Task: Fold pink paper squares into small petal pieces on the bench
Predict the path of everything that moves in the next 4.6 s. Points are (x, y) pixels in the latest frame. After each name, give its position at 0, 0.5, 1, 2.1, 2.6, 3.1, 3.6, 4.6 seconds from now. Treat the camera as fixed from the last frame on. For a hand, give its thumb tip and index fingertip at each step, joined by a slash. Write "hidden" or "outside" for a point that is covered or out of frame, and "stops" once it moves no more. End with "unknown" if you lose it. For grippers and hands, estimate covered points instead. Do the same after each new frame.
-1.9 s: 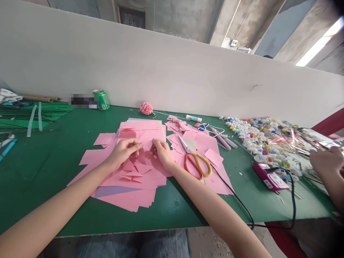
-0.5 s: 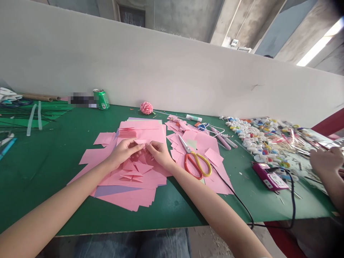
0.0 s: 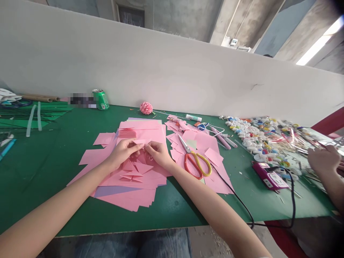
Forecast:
small folded pink paper square: (141, 144) (142, 145) (143, 145) (141, 147) (141, 147) (138, 146) (142, 152) (139, 144)
left hand: (145, 145)/(142, 148) (144, 143)/(140, 148) (144, 143)/(138, 149) (144, 144)/(137, 152) (145, 144)/(137, 152) (141, 141)/(134, 152) (146, 150)/(139, 157) (140, 140)/(141, 144)
right hand: (145, 144)/(148, 152) (144, 146)/(147, 152) (144, 149)/(145, 153) (145, 146)/(147, 150) (144, 146)/(146, 151) (154, 142)/(154, 134) (153, 144)/(154, 133) (149, 150)/(144, 141)

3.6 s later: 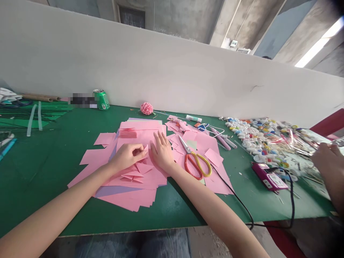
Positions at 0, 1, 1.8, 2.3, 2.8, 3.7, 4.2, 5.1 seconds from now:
small folded pink paper square: (143, 152) (140, 144) (145, 142) (142, 140) (145, 141) (146, 142) (144, 142) (148, 143)
left hand: (147, 150)/(140, 157) (141, 140)/(142, 144) (144, 148)/(144, 139) (144, 143)/(141, 143) (143, 143)/(142, 133) (148, 149)/(146, 136) (138, 141)/(140, 134) (140, 140)/(140, 137)
right hand: (153, 144)/(154, 133) (150, 150)/(145, 142) (151, 142)/(152, 151) (144, 151)/(142, 141) (144, 151)/(146, 136) (151, 146)/(152, 143) (152, 145)/(152, 144) (158, 143)/(155, 142)

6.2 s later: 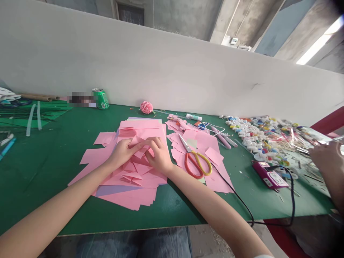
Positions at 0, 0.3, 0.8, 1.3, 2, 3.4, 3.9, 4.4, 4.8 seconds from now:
right hand: (149, 151)/(141, 144) (149, 146)/(144, 145) (153, 142)/(150, 142) (153, 142)/(151, 144) (151, 144)/(148, 141) (149, 144)/(149, 142) stops

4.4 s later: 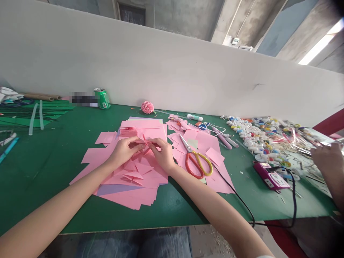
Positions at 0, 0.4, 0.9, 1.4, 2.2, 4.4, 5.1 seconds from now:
left hand: (146, 145)/(146, 145) (146, 147)/(132, 153) (145, 146)/(131, 150) (139, 146)/(131, 151) (145, 147)/(130, 152) stops

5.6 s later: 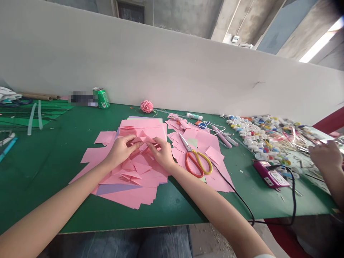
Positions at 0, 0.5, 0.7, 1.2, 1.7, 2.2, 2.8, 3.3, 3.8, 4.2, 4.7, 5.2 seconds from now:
right hand: (149, 142)/(149, 147) (149, 145)/(148, 147) (148, 145)/(149, 148) (147, 145)/(148, 147) (147, 144)/(148, 149) (148, 143)/(149, 148) (150, 142)/(150, 147) (149, 143)/(147, 143) (146, 146)/(145, 142) (146, 145)/(145, 142) (146, 146)/(146, 146) (148, 144)/(148, 149)

